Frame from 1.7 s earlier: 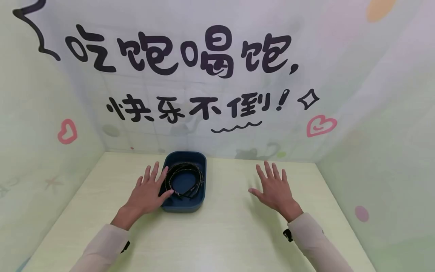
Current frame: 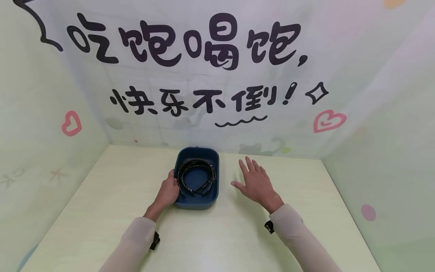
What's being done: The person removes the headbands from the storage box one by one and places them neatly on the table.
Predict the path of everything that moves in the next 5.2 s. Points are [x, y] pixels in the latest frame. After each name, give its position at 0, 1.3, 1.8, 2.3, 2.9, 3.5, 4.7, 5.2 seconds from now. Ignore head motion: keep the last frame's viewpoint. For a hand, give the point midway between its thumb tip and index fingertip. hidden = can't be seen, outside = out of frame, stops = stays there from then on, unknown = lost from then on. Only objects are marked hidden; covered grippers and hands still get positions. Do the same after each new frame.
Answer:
dark brown toothed headband: hidden hidden hidden [195, 174] [200, 169] [215, 164] [236, 164] [235, 168]
right hand: [230, 171] [202, 165] [201, 168] [204, 170] [211, 167] [226, 163] [245, 164] [245, 167]

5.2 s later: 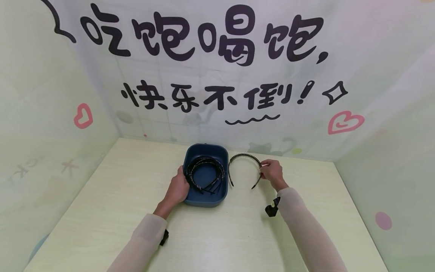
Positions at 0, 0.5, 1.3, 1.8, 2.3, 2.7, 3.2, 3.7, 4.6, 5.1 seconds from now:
right hand: [254, 166] [253, 170] [253, 171] [253, 166] [236, 160] [219, 161] [208, 165] [210, 163] [208, 165] [211, 163]

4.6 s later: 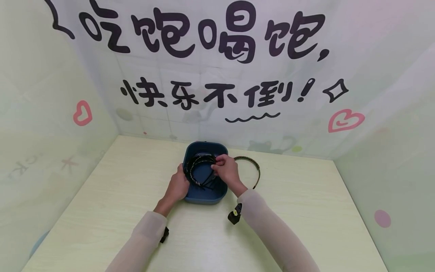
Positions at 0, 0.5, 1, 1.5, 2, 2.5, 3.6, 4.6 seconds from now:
black toothed headband: hidden [202, 167] [203, 159] [208, 157] [223, 150] [239, 151] [258, 159] [269, 165]
right hand: [208, 163] [211, 161] [211, 158] [217, 156] [231, 152] [247, 151] [266, 158] [275, 165]

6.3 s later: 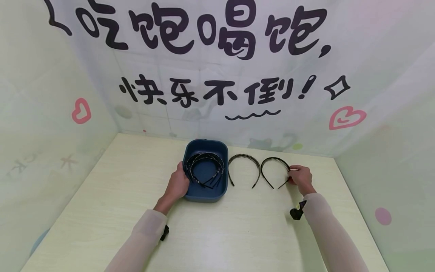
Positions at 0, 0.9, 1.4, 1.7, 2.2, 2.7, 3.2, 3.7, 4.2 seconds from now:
right hand: [282, 170] [283, 171] [284, 170] [284, 167] [269, 159] [252, 157] [239, 155] [225, 156] [204, 164]

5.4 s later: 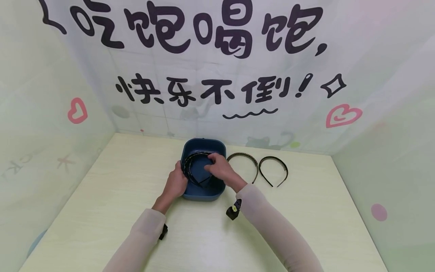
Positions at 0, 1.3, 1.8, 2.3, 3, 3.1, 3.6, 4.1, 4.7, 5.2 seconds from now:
black toothed headband: hidden [197, 172] [202, 169] [205, 166] [223, 158] [226, 157] [241, 156] [252, 155] [264, 160] [271, 162]
right hand: [200, 161] [204, 165] [209, 163] [214, 161] [233, 155] [236, 154] [249, 155] [261, 154] [272, 158] [280, 161]

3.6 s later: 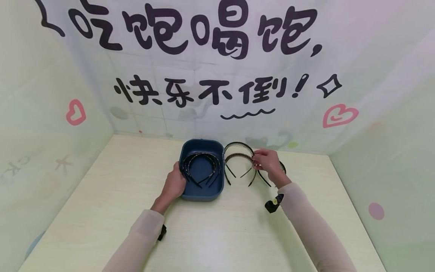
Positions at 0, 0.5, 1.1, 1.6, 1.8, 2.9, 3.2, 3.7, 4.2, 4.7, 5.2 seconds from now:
black toothed headband: [239, 156] [250, 155] [261, 160] [269, 162] [273, 163] [295, 167] [299, 167] stops
right hand: [247, 155] [259, 154] [269, 158] [277, 161] [281, 161] [300, 167] [305, 167] stops

